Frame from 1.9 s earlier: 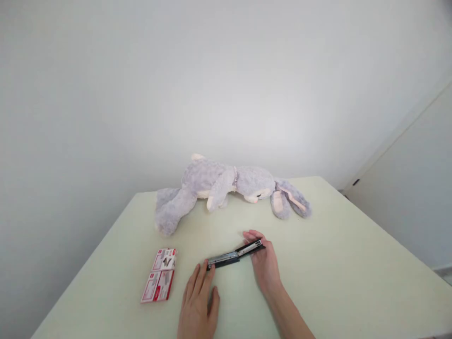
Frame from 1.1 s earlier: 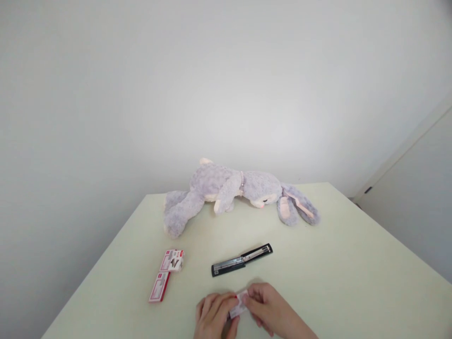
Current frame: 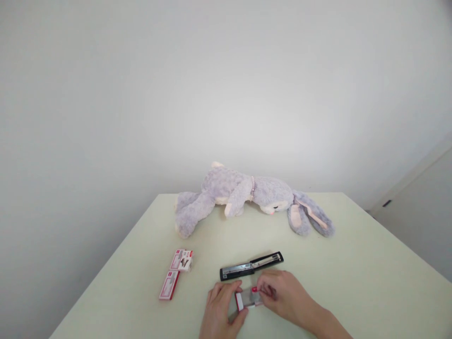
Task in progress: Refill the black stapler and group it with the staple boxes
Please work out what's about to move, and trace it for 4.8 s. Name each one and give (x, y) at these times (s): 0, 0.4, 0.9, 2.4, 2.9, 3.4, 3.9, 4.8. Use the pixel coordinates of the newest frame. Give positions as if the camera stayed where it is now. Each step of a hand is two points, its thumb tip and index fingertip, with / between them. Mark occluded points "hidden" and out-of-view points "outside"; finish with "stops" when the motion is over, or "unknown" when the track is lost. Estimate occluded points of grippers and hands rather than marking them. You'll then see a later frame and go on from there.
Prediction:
black stapler: (251, 266) (251, 266) (251, 266) (259, 279) (257, 282) (244, 281) (253, 269) (260, 280)
red and white staple box with grey picture: (252, 298) (256, 297) (255, 298) (251, 313) (251, 313) (251, 313) (249, 319) (235, 304)
left hand: (240, 312)/(242, 285) (239, 293)/(241, 295) (242, 296)/(244, 298) (239, 296)/(239, 284) (241, 296)/(240, 284) (225, 293)/(232, 279) (240, 337)/(266, 301) (233, 329)/(237, 290)
right hand: (264, 293)/(260, 296) (272, 307)/(265, 301) (267, 309)/(262, 304) (249, 294)/(243, 290) (268, 282)/(264, 275) (257, 289)/(253, 284) (262, 280)/(262, 275) (265, 293)/(269, 290)

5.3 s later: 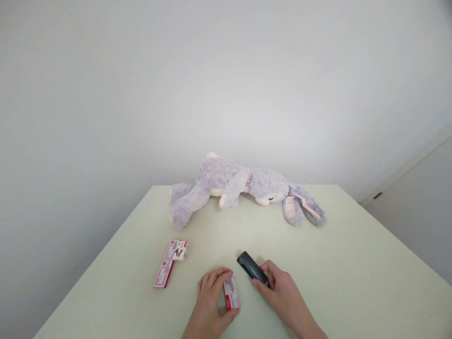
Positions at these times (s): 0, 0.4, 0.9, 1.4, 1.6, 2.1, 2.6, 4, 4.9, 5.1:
black stapler: (253, 269) (250, 272) (249, 271) (250, 271) (250, 271) (249, 270) (251, 273) (251, 273) (248, 277) (249, 280)
red and white staple box with grey picture: (231, 292) (233, 291) (234, 292) (235, 293) (234, 293) (230, 289) (230, 297) (213, 285) (237, 295) (238, 295)
left hand: (230, 313)/(234, 276) (230, 312)/(233, 275) (234, 313)/(235, 274) (234, 315)/(237, 279) (226, 312)/(237, 281) (229, 297)/(235, 278) (231, 304)/(240, 289) (218, 286)/(217, 270) (237, 314)/(236, 275) (239, 312)/(239, 277)
right hand: (257, 281)/(261, 278) (253, 283)/(256, 280) (253, 283)/(255, 279) (254, 283)/(256, 279) (254, 283)/(255, 278) (250, 284)/(249, 281) (242, 293)/(237, 300) (243, 303)/(237, 299) (250, 290)/(250, 269) (249, 297)/(249, 282)

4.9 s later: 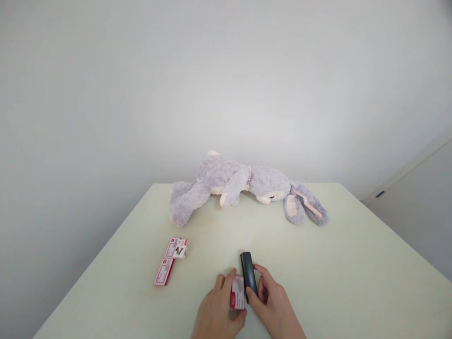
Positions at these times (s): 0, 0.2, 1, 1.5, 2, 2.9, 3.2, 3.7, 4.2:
staple box with red-bordered label: (164, 272) (164, 272) (169, 281) (231, 290) (240, 290) (240, 290) hidden hidden hidden
staple box with red-bordered label: (172, 248) (172, 248) (172, 248) (172, 248) (174, 249) (235, 288) (239, 289) (237, 290) (236, 291)
small white staple remover box: (181, 249) (181, 249) (181, 249) (181, 249) (181, 249) (181, 249) (181, 249) (184, 246) (230, 262)
left hand: (237, 312)/(236, 273) (239, 310)/(239, 275) (174, 288)/(168, 264) (228, 306)/(234, 277) (181, 255)/(187, 237) (238, 312)/(240, 273) (245, 310)/(245, 270) (185, 244)/(181, 240) (228, 265)/(229, 257)
right hand: (250, 288)/(251, 268) (249, 296)/(250, 280) (251, 296)/(250, 281) (250, 296)/(250, 281) (250, 295)/(250, 281) (250, 294)/(250, 281) (250, 293)/(248, 283) (251, 321)/(256, 276) (251, 314)/(249, 268)

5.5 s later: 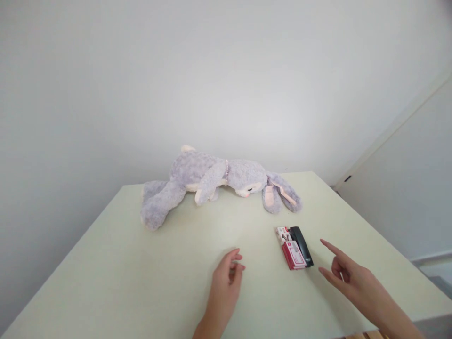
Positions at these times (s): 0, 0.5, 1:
left hand: (239, 265)/(240, 252) (210, 280)/(206, 255) (210, 281)/(207, 256)
right hand: (320, 269)/(320, 243) (237, 288)/(233, 261) (237, 287)/(231, 262)

